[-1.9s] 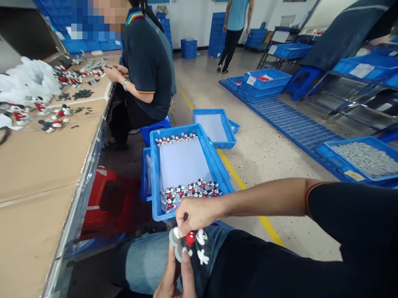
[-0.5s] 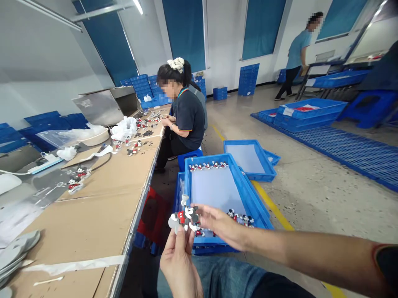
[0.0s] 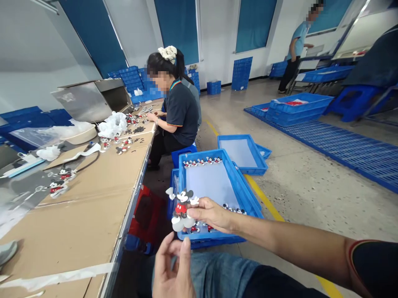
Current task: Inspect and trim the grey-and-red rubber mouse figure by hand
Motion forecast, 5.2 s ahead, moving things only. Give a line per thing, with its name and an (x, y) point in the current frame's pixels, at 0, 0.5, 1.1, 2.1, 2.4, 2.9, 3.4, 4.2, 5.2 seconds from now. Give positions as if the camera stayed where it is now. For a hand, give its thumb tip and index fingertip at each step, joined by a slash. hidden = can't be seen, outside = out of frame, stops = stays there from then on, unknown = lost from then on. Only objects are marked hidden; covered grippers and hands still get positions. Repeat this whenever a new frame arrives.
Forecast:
rubber mouse figure with red shorts and grey base: (181, 210) (180, 230) (176, 231) (174, 234) (173, 235) (169, 234) (172, 238) stops
left hand: (181, 237)/(168, 232) (189, 254)/(173, 240) (188, 249)/(177, 240) (181, 260)/(184, 253) (178, 264)/(184, 256) (180, 257)/(171, 245) (182, 256)/(168, 247) (182, 254)/(172, 245) (180, 253)/(169, 245)
right hand: (188, 213)/(177, 217) (188, 230)/(184, 229) (186, 226)/(186, 227) (184, 227)/(184, 230) (183, 226)/(183, 229) (188, 228)/(171, 231) (187, 243)/(172, 229) (187, 239)/(173, 228) (187, 230)/(168, 210)

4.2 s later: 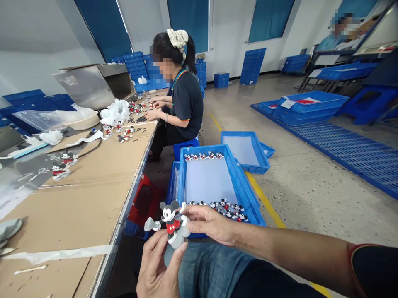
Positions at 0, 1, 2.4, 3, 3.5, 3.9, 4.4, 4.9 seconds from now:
rubber mouse figure with red shorts and grey base: (173, 226) (172, 225) (160, 234) (160, 233) (157, 230) stops
left hand: (181, 242)/(171, 233) (178, 241)/(168, 233) (171, 246)/(164, 246) (170, 246)/(154, 241) (170, 243)/(156, 240) (165, 245)/(157, 238) (168, 243)/(155, 239) (168, 252)/(169, 249)
right hand: (187, 229)/(173, 217) (188, 220)/(169, 200) (181, 242)/(171, 218) (180, 237)/(168, 217) (177, 235)/(164, 217) (175, 239)/(166, 219) (189, 244)/(184, 256) (179, 265)/(167, 263)

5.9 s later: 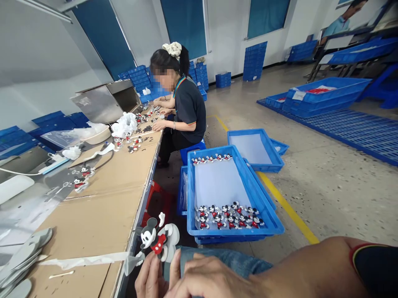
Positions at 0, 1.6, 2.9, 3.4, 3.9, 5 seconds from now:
rubber mouse figure with red shorts and grey base: (159, 244) (154, 247) (164, 227) (159, 229) (170, 202) (174, 206)
left hand: (167, 279)/(153, 258) (172, 254)/(158, 258) unknown
right hand: outside (193, 260)/(187, 264) (174, 238)/(166, 221) (173, 235)/(166, 216) (178, 209)/(179, 199) (182, 215)/(180, 198)

